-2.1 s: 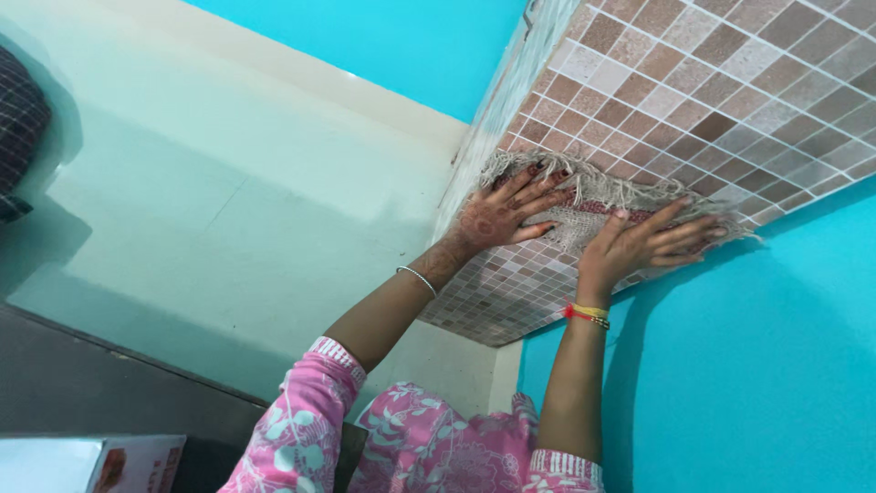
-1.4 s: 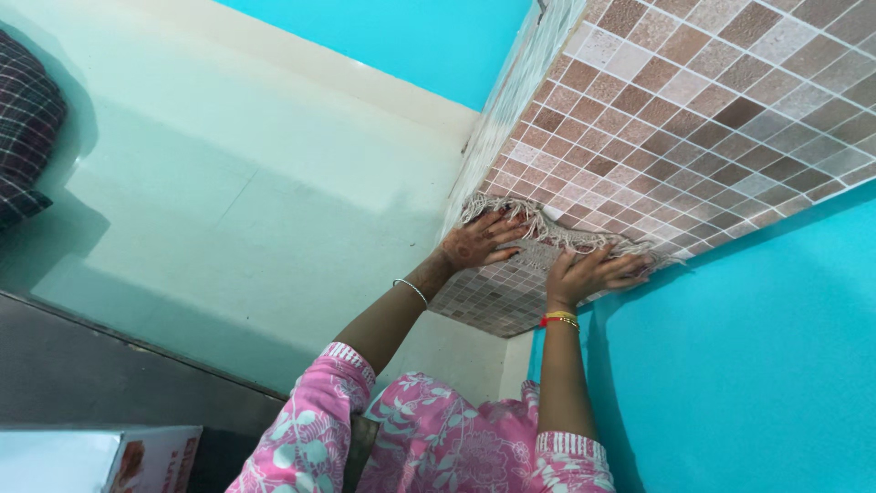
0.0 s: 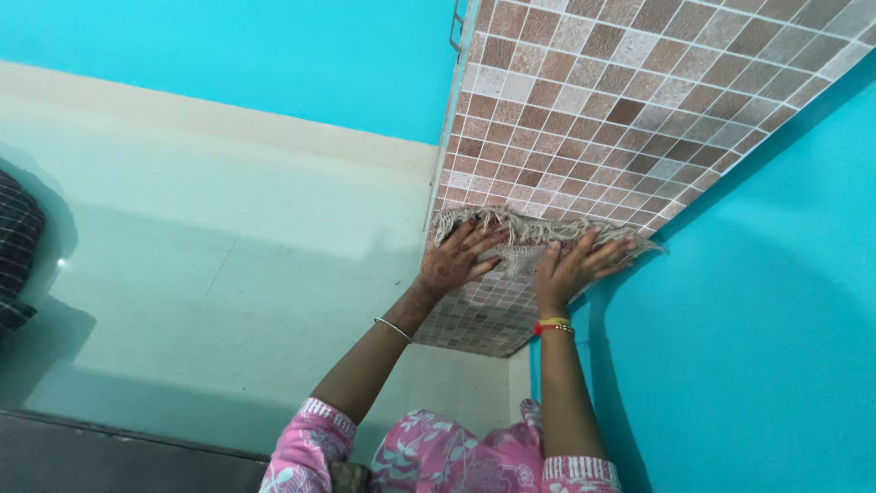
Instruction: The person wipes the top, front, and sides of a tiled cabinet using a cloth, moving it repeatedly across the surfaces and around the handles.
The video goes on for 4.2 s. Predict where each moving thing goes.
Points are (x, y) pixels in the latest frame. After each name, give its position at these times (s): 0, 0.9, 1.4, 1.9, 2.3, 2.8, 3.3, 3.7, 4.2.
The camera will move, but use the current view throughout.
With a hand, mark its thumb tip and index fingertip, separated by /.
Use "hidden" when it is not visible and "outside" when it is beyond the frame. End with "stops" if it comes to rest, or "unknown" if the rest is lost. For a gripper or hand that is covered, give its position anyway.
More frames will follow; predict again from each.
gray fringed cloth with red stripe: (531, 238) (504, 272) (496, 285) (552, 213) (605, 137) (587, 153) (541, 221) (519, 249) (504, 275)
left hand: (499, 261)/(505, 236) (475, 288)/(479, 264) (465, 301)/(477, 279) (508, 234)/(519, 199) (553, 153)/(561, 90) (525, 147)/(531, 103) (498, 212)/(495, 183) (489, 247)/(479, 219) (475, 273)/(466, 247)
right hand: (558, 243)/(596, 226) (522, 269)/(554, 251) (515, 283)/(543, 263) (580, 215)/(625, 194) (667, 143)/(720, 106) (641, 171)/(687, 137) (589, 229)/(617, 205) (562, 257)/(585, 239) (543, 279)/(563, 264)

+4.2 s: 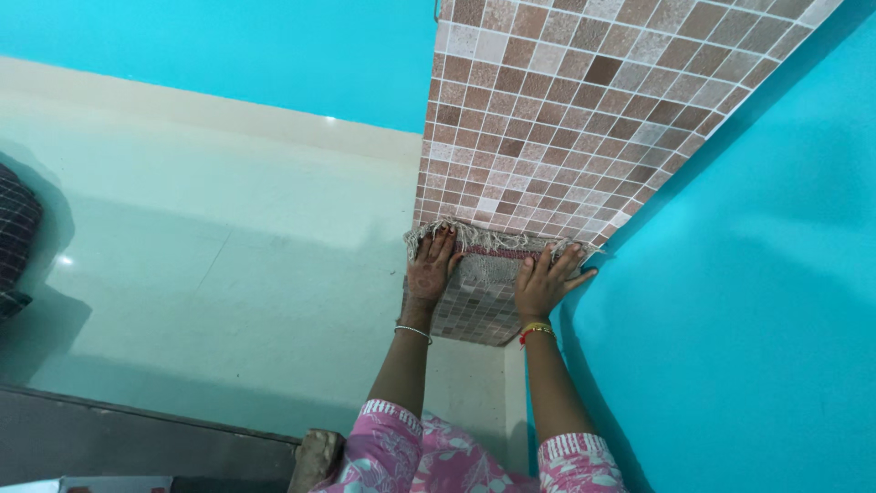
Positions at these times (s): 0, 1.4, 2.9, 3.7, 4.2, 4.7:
gray fringed cloth with red stripe: (491, 256) (474, 265) (465, 311) (457, 328) (462, 316) (492, 273)
left hand: (462, 254)/(453, 227) (418, 242)/(446, 233) (404, 290)/(425, 272) (405, 298)/(431, 283) (405, 296)/(430, 284) (418, 253)/(450, 242)
right hand: (530, 259)/(550, 242) (522, 252)/(502, 239) (516, 284)/(500, 265) (505, 311)/(486, 295) (516, 304)/(493, 294) (560, 282)/(524, 276)

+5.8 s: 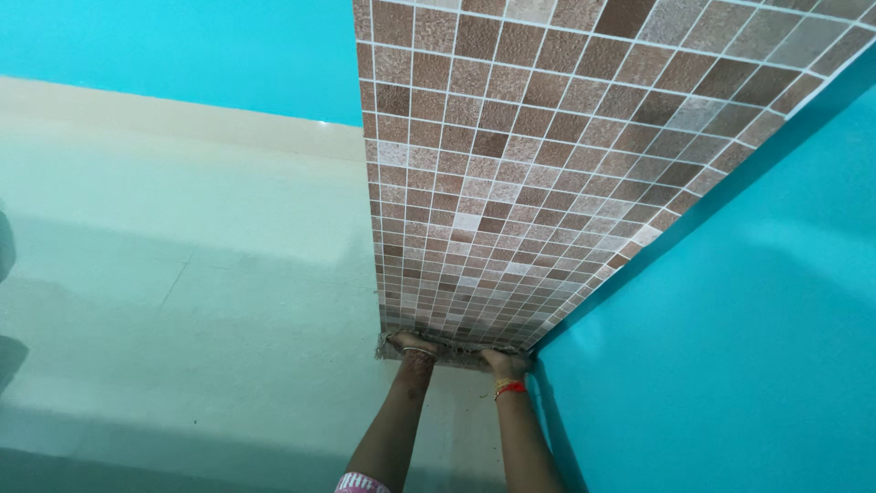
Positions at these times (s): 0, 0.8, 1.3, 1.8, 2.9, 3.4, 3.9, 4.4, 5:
gray fringed cloth with red stripe: (457, 349) (450, 360) (475, 315) (482, 300) (542, 285) (551, 278) (541, 208) outside (527, 220)
left hand: (389, 320)/(417, 313) (380, 324)/(412, 316) (383, 290)/(424, 282) (384, 255)/(437, 249) (452, 291)/(447, 245) (458, 237)/(449, 227) (511, 229)/(486, 203) outside (504, 235)/(468, 242)
right hand: (536, 342)/(504, 316) (523, 346)/(498, 318) (569, 316)/(523, 290) (596, 306)/(568, 282) (614, 303)/(617, 297) (636, 265)/(640, 260) (555, 238)/(597, 209) outside (523, 240)/(570, 246)

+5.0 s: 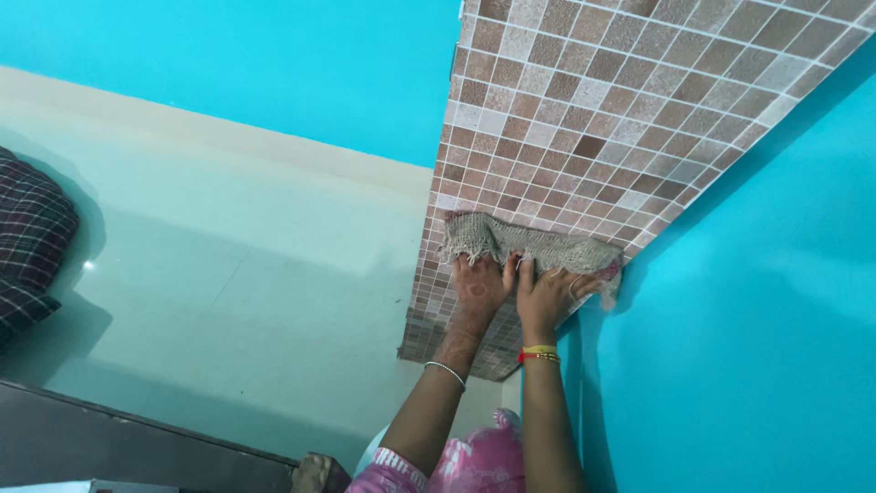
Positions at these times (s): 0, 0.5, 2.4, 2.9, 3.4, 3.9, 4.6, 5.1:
gray fringed cloth with red stripe: (531, 248) (501, 297) outside outside outside outside outside outside
left hand: (514, 256)/(488, 259) (487, 308)/(472, 304) outside outside outside outside outside outside
right hand: (528, 262)/(562, 270) (496, 305)/(526, 310) outside outside outside outside outside outside

